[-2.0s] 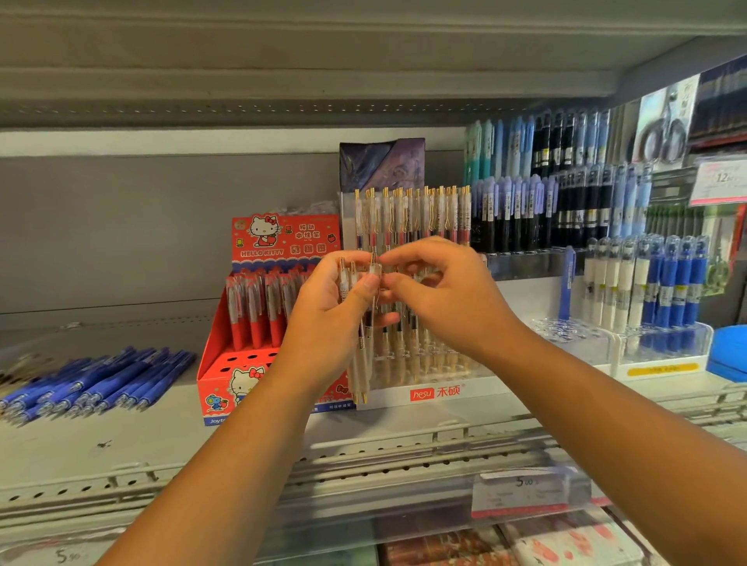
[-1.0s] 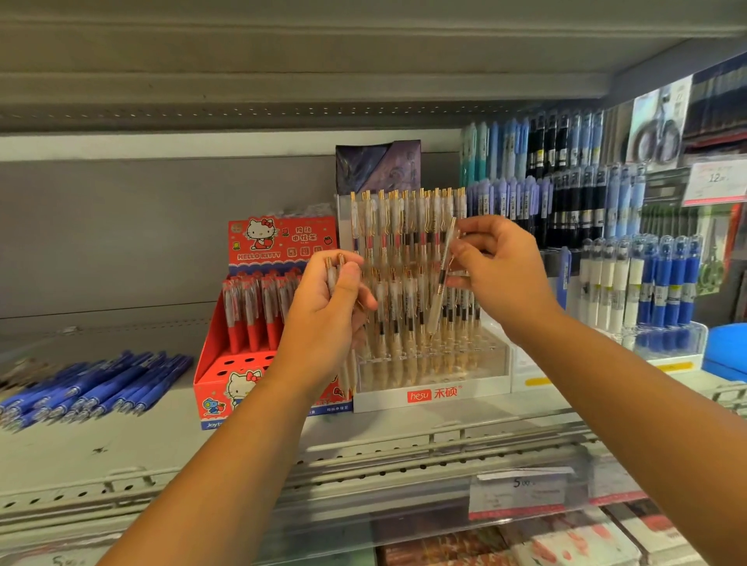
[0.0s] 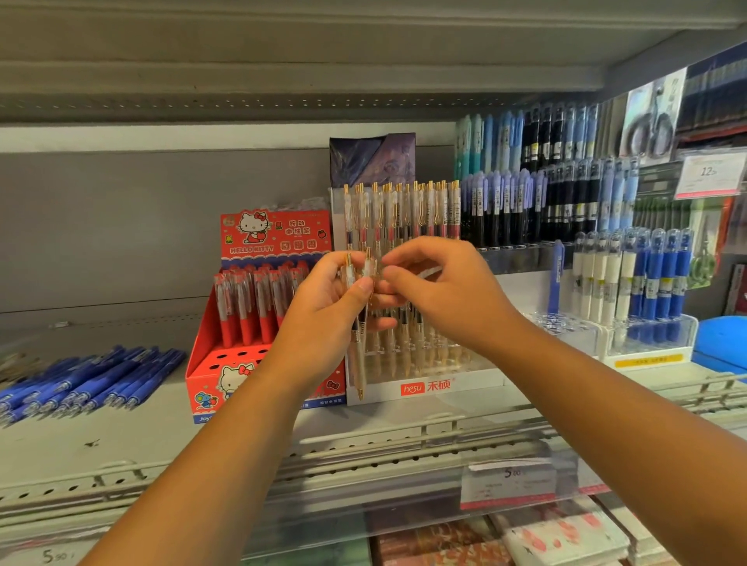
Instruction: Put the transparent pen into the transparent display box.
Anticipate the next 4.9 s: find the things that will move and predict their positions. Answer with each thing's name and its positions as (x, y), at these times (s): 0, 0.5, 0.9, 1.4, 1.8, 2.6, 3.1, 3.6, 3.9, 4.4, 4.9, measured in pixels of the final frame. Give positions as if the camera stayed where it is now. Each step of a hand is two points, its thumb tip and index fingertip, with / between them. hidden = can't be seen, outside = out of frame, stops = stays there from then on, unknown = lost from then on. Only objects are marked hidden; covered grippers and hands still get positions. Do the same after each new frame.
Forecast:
transparent pen with gold trim: (365, 315) (383, 283) (439, 271) (434, 309) (440, 313) hidden hidden hidden hidden hidden hidden
transparent pen with gold trim: (355, 327) (366, 326) (362, 320) (367, 320) (369, 322) (389, 305) (458, 278) (450, 311) (454, 316) hidden hidden
left hand: (368, 276)/(376, 259) (372, 270)/(362, 267) (362, 262)/(374, 263) (361, 270)/(359, 253) (362, 272)/(355, 252) (365, 266)/(352, 237) (377, 310)/(367, 249) (374, 319)/(370, 255) (376, 322)/(363, 245) (214, 376)/(212, 329) outside
right hand: (386, 269)/(380, 264) (393, 251)/(391, 252) (449, 224)/(450, 211) (431, 264)/(431, 256) (437, 272)/(435, 267) (381, 299)/(390, 266) (452, 274)/(468, 216) (443, 309)/(448, 268) (445, 320)/(447, 267) (322, 363)/(311, 309) outside

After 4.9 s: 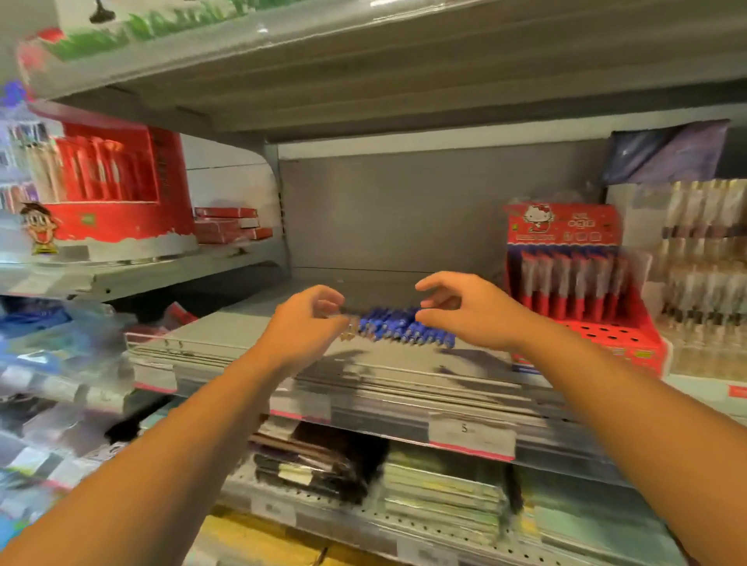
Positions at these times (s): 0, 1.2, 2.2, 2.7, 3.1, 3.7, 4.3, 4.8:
bunch of transparent pens: (345, 328) (337, 324) (333, 320) (333, 324) (328, 313) (369, 258) (693, 322) outside
transparent pen with gold trim: hidden hidden (370, 327) (367, 308) (374, 272) (448, 269) outside outside
left hand: (349, 317)/(349, 304) (349, 321)/(337, 319) (348, 324)/(335, 322) (348, 322)/(339, 321) (341, 306)/(338, 306) (392, 253)/(392, 234) outside outside
right hand: (416, 317)/(412, 293) (361, 317)/(365, 315) (369, 317)/(378, 312) (364, 299)/(375, 299) (372, 270)/(371, 274) (449, 256)/(444, 245) outside outside

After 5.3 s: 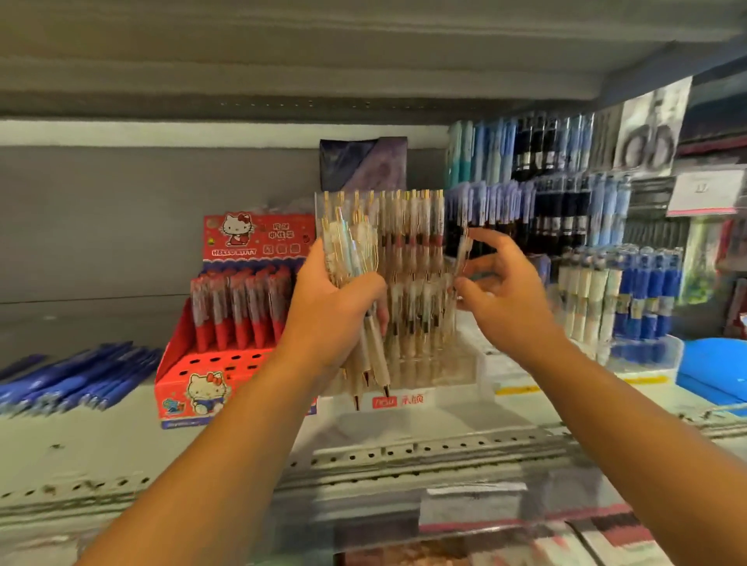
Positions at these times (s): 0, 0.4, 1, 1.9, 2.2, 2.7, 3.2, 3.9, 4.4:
bunch of transparent pens: (356, 301) (363, 330) (367, 339) (356, 344) (355, 343) (361, 346) (353, 340) (282, 341) (285, 348)
transparent pen with gold trim: (455, 284) (454, 321) hidden hidden hidden hidden hidden hidden hidden
transparent pen with gold trim: hidden hidden (391, 327) (469, 298) (459, 326) (466, 332) hidden hidden hidden
transparent pen with gold trim: hidden hidden hidden hidden hidden hidden (376, 330) (355, 293) (341, 300)
left hand: (380, 292)/(379, 250) (390, 298)/(375, 272) (405, 305)/(389, 264) (387, 303)/(370, 274) (387, 301)/(366, 273) (400, 307)/(372, 273) (383, 294)/(371, 265) (304, 289)/(295, 277) (317, 296)/(298, 281)
right hand: (457, 277)/(465, 230) (440, 315)/(436, 272) (380, 279)/(386, 259) (476, 264)/(478, 245) (454, 295)/(450, 279) (429, 267)/(431, 258) (376, 279)/(373, 267) (369, 243)/(371, 227) (343, 257)/(338, 240)

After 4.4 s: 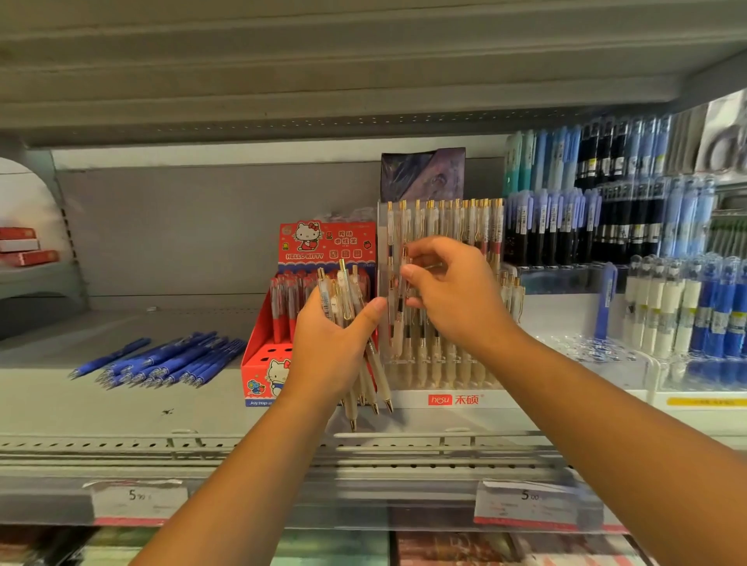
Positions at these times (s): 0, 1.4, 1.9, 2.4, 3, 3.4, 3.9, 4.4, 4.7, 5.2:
bunch of transparent pens: (353, 341) (368, 347) (360, 347) (360, 348) (365, 349) (363, 351) (357, 350) stops
transparent pen with gold trim: hidden (401, 341) (421, 305) (408, 326) hidden hidden hidden hidden hidden hidden
transparent pen with gold trim: hidden hidden hidden hidden hidden (386, 344) (429, 312) (443, 301) (425, 334) (422, 337)
left hand: (381, 296)/(365, 282) (411, 312)/(397, 292) (386, 298)/(384, 297) (385, 304)/(382, 296) (394, 310)/(389, 298) (402, 309)/(400, 298) (384, 303)/(389, 310) (379, 296)/(383, 298) (378, 294)/(383, 298) (381, 290)/(384, 286)
right hand: (405, 261)/(401, 246) (398, 302)/(403, 282) (425, 266)/(427, 241) (406, 291)/(407, 276) (406, 289)/(407, 275) (397, 300)/(391, 294) (447, 263)/(456, 257) (444, 254)/(458, 247) (417, 283)/(428, 276) (412, 295)/(420, 282)

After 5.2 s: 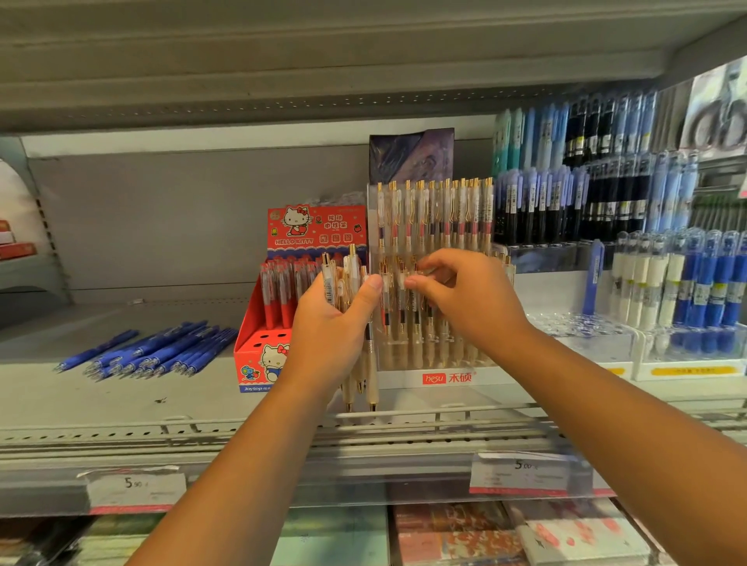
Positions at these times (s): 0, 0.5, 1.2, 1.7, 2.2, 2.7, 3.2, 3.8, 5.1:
bunch of transparent pens: (354, 327) (347, 326) (344, 324) (347, 327) (351, 328) (348, 329) (343, 322) (344, 325) (369, 325)
transparent pen with gold trim: hidden (384, 342) (441, 281) (432, 312) (434, 316) hidden hidden hidden hidden
transparent pen with gold trim: hidden hidden hidden hidden hidden (373, 335) (407, 310) (474, 280) hidden
left hand: (374, 270)/(376, 267) (378, 274)/(379, 265) (368, 270)/(370, 288) (373, 277)/(375, 292) (383, 279)/(379, 284) (390, 285)/(378, 281) (355, 263)/(363, 270) (362, 289)/(365, 286) (393, 290)/(395, 265)
right hand: (405, 275)/(412, 263) (365, 331)/(363, 275) (441, 271)/(448, 223) (428, 298)/(430, 253) (429, 307)/(432, 270) (382, 315)/(375, 284) (422, 276)/(411, 246) (486, 247)/(491, 216) (424, 278)/(414, 263)

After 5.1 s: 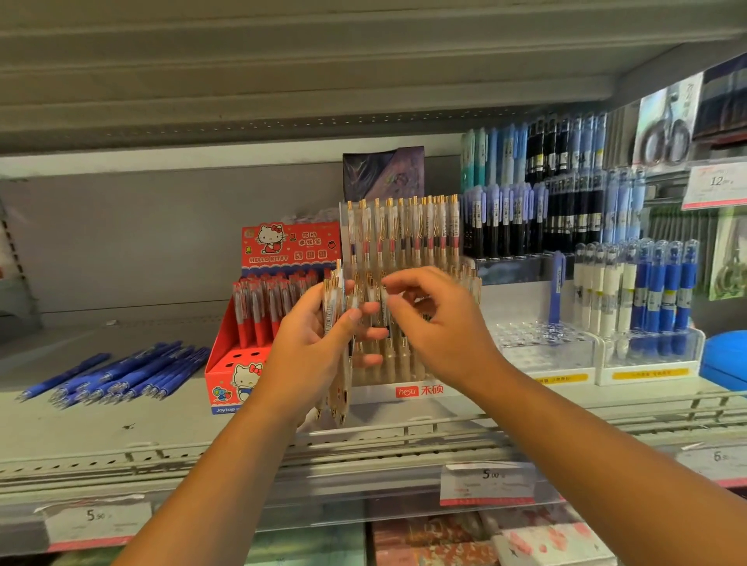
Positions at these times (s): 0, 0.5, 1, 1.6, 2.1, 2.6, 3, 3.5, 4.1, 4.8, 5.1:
transparent pen with gold trim: hidden (359, 350) (425, 294) (437, 318) (433, 324) hidden hidden hidden hidden hidden hidden
transparent pen with gold trim: hidden hidden hidden hidden hidden (356, 331) (408, 296) (455, 293) (448, 325) hidden hidden
transparent pen with gold trim: hidden hidden hidden hidden hidden hidden hidden hidden hidden (362, 355) (383, 337)
left hand: (361, 307)/(362, 282) (367, 313)/(375, 285) (338, 298)/(351, 287) (352, 305)/(360, 286) (358, 309)/(366, 288) (370, 315)/(372, 303) (354, 306)/(372, 307) (345, 324)/(364, 312) (360, 314)/(376, 306) (367, 321)/(382, 305) (363, 318)/(374, 305)
right hand: (391, 294)/(381, 280) (365, 302)/(357, 297) (436, 245)/(439, 238) (429, 273)/(438, 268) (432, 267)/(426, 270) (355, 290)/(351, 260) (404, 259)/(410, 239) (448, 255)/(465, 241) (434, 301)/(455, 287) (379, 308)/(371, 286) (402, 295)/(399, 287)

